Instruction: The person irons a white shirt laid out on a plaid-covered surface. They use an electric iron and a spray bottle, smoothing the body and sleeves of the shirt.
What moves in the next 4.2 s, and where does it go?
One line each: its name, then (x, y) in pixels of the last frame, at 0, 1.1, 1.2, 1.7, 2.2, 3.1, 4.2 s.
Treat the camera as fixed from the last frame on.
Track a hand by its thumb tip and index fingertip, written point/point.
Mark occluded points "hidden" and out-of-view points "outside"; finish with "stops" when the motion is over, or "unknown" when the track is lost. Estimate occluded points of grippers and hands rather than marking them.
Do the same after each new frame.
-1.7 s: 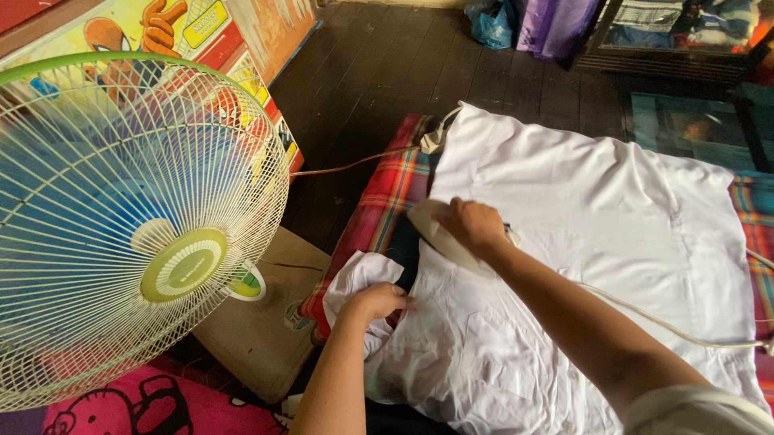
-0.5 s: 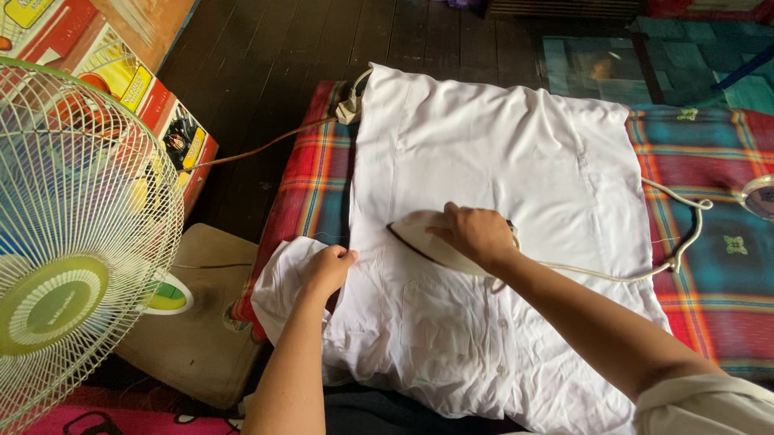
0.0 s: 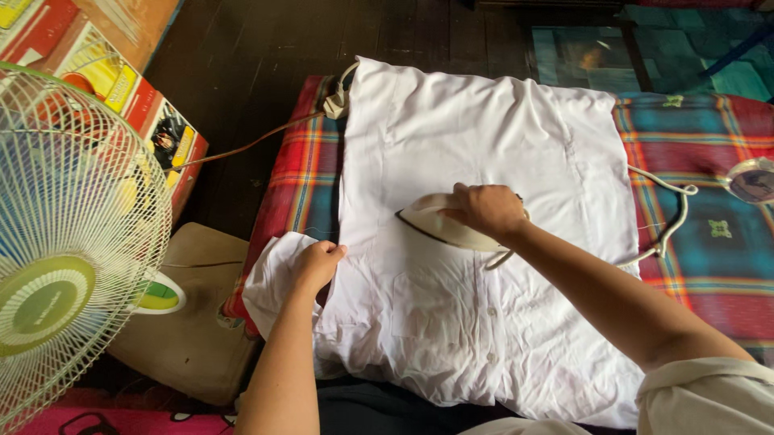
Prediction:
white electric iron: (457, 224) (449, 180) (454, 168) (493, 242) (500, 195) (374, 268) (377, 273)
white button-up shirt: (484, 256) (481, 240) (479, 237) (480, 218) (476, 246) (491, 234) (496, 225)
left hand: (346, 247)/(338, 253) (341, 247)/(334, 254) (341, 246)/(335, 253) (339, 248)/(336, 256) (338, 250)/(334, 255) (328, 319)/(323, 324) (315, 337)/(314, 336)
right hand: (442, 217)/(467, 201) (431, 169)/(456, 155) (434, 157)/(462, 145) (486, 235)/(509, 218) (488, 187)/(510, 176) (356, 276)/(372, 246) (369, 284)/(366, 251)

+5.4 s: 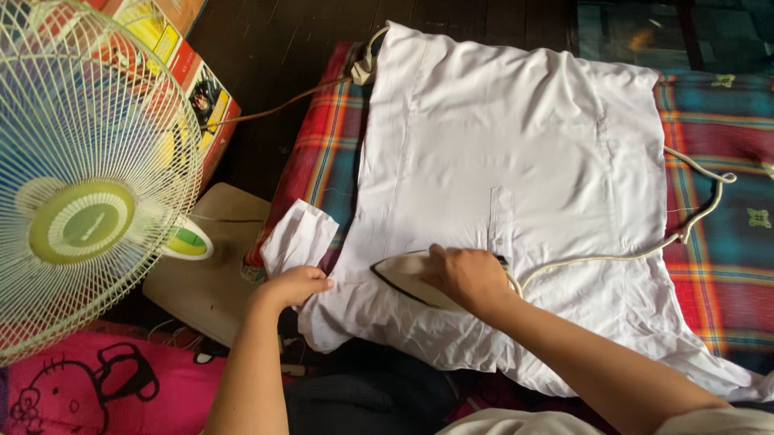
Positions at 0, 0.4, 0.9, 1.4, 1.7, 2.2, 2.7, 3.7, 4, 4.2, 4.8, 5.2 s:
white electric iron: (433, 278) (429, 282) (437, 225) (433, 264) (434, 239) (465, 299) (715, 282) (539, 299) (539, 285) (537, 265) (545, 272) (503, 215)
white button-up shirt: (502, 215) (502, 218) (513, 215) (500, 217) (507, 219) (492, 219) (485, 218) (493, 213) (492, 215) (494, 215) (490, 216) (494, 245)
left hand: (335, 283)/(326, 293) (339, 272)/(326, 282) (336, 271)/(330, 278) (337, 272)/(332, 277) (335, 269)/(329, 271) (329, 269)/(324, 273) (319, 273)/(312, 277) (338, 234)/(329, 244) (345, 237)/(337, 246) stops
right hand: (416, 279)/(440, 258) (414, 284)/(439, 263) (421, 218)/(447, 203) (421, 259)/(444, 241) (416, 233)/(442, 219) (461, 289)/(486, 275) (721, 258)/(756, 273) (536, 272)/(563, 276) (537, 253)/(560, 259) (537, 233)/(560, 237) (544, 238)/(569, 241) (492, 215)/(505, 199)

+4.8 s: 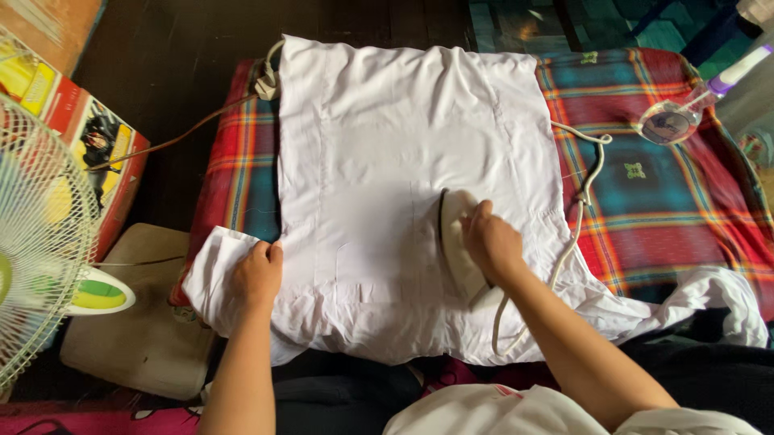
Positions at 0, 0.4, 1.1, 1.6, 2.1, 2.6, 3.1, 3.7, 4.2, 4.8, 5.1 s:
white electric iron: (468, 248) (421, 202) (408, 207) (474, 219) (447, 255) (469, 249) (569, 260) (543, 212) (588, 214) (642, 187) (642, 187)
white button-up shirt: (418, 205) (425, 231) (423, 237) (414, 213) (417, 211) (417, 208) (415, 212) (408, 214) (409, 215) (420, 210) (418, 200)
left hand: (276, 244)/(271, 254) (279, 243)/(274, 254) (279, 244)/(274, 254) (277, 243)/(272, 252) (276, 243)/(270, 254) (274, 244)/(268, 250) (271, 247)/(266, 256) (270, 248)/(264, 254) (267, 250)/(261, 256) (293, 217)/(283, 219) (262, 164)/(260, 169)
right hand: (462, 217)/(484, 216) (412, 203)/(423, 186) (393, 217)/(414, 193) (457, 208)/(482, 197) (434, 259)/(452, 236) (456, 249)/(477, 232) (555, 261)/(574, 241) (521, 205)/(546, 194) (568, 201)/(597, 192) (531, 181)/(540, 193) (556, 124)/(555, 128)

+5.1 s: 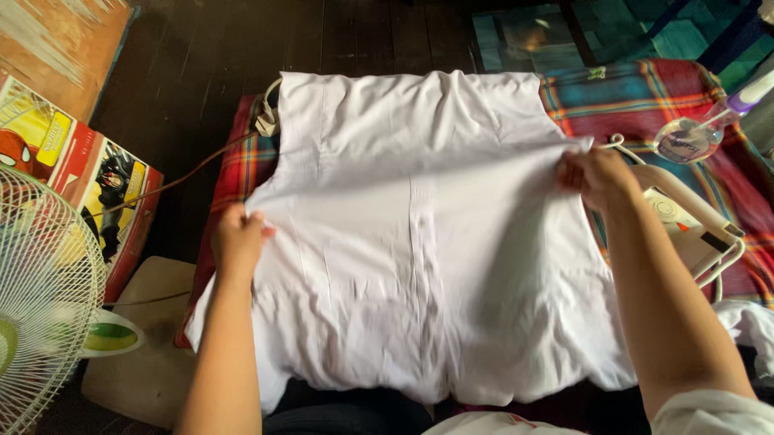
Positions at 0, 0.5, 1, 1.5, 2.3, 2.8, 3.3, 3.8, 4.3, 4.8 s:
white button-up shirt: (423, 236) (415, 211) (409, 201) (414, 209) (426, 204) (427, 214) (418, 226) stops
clear spray bottle with white and purple nozzle: (695, 134) (695, 134) (695, 134) (695, 134) (695, 134) (695, 134) (692, 150) (687, 267) (675, 378) (524, 330)
left hand: (260, 215)/(259, 220) (286, 176)/(279, 176) (367, 268)/(357, 235) (494, 334)/(504, 312) (485, 323)/(500, 317) (486, 339)/(496, 330) (472, 384)/(469, 348) (467, 384)/(472, 348) (470, 394)/(469, 354) (466, 391)/(469, 366)
right hand: (569, 152)/(567, 156) (519, 135)/(524, 124) (567, 235)/(572, 209) (714, 331)/(720, 322) (760, 318)/(768, 303) (719, 317)/(724, 318) (708, 92)/(756, 67) (692, 189)/(664, 185) (631, 307)/(624, 307) (468, 292)/(459, 286)

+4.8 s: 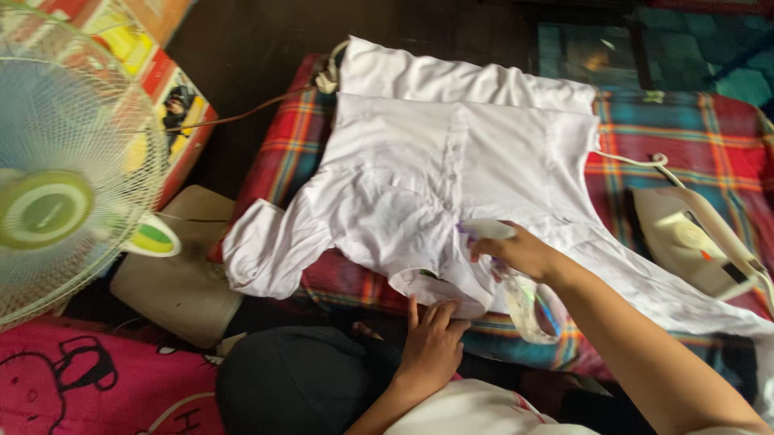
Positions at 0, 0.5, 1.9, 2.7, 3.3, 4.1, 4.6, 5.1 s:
white electric iron: (692, 239) (692, 239) (692, 239) (542, 221) (495, 207) (489, 235) (485, 234) (481, 238)
clear spray bottle with white and purple nozzle: (525, 292) (417, 234) (601, 155) (614, 150) stops
left hand: (459, 345)/(466, 322) (456, 354)/(459, 323) (457, 343)/(468, 308) (459, 345)/(462, 296) (459, 341)/(457, 296) (464, 346)/(461, 297) (464, 298)/(449, 272) (450, 302)/(426, 264)
right hand: (478, 249)/(469, 247) (363, 193)/(366, 199) (609, 158)/(671, 123) (528, 196)/(542, 186) (480, 188)/(501, 182) (469, 213)/(494, 210) (468, 211)/(493, 210) (467, 219)/(491, 215)

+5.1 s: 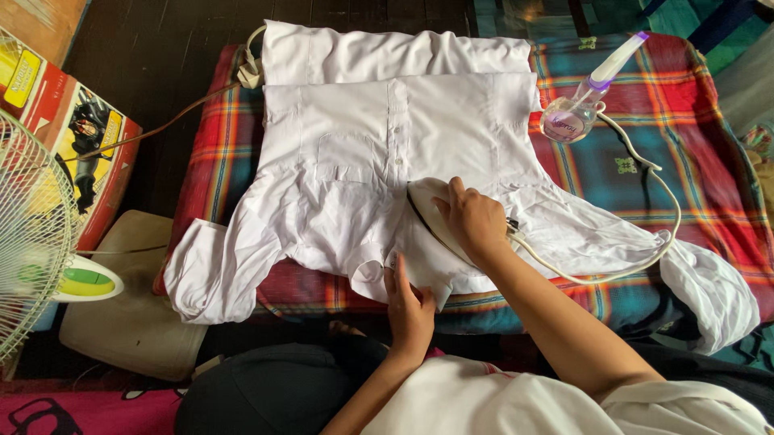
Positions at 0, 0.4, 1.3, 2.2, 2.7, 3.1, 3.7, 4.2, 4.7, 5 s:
white electric iron: (450, 220) (462, 254) (455, 234) (455, 225) (447, 191) (478, 274) (492, 189) (517, 279) (516, 203) (547, 276)
left hand: (427, 288)/(397, 254) (428, 287)/(394, 256) (427, 288)/(393, 256) (428, 287)/(393, 256) (428, 287)/(407, 255) (451, 314)/(442, 288) (442, 311)/(444, 289) stops
right hand: (433, 201)/(457, 194) (451, 251)/(469, 231) (438, 221)/(458, 204) (438, 211)/(463, 199) (432, 174)/(454, 164) (467, 262)/(492, 249) (490, 157)/(510, 159) (515, 248)/(541, 252) (514, 171)/(537, 173) (549, 244)/(574, 251)

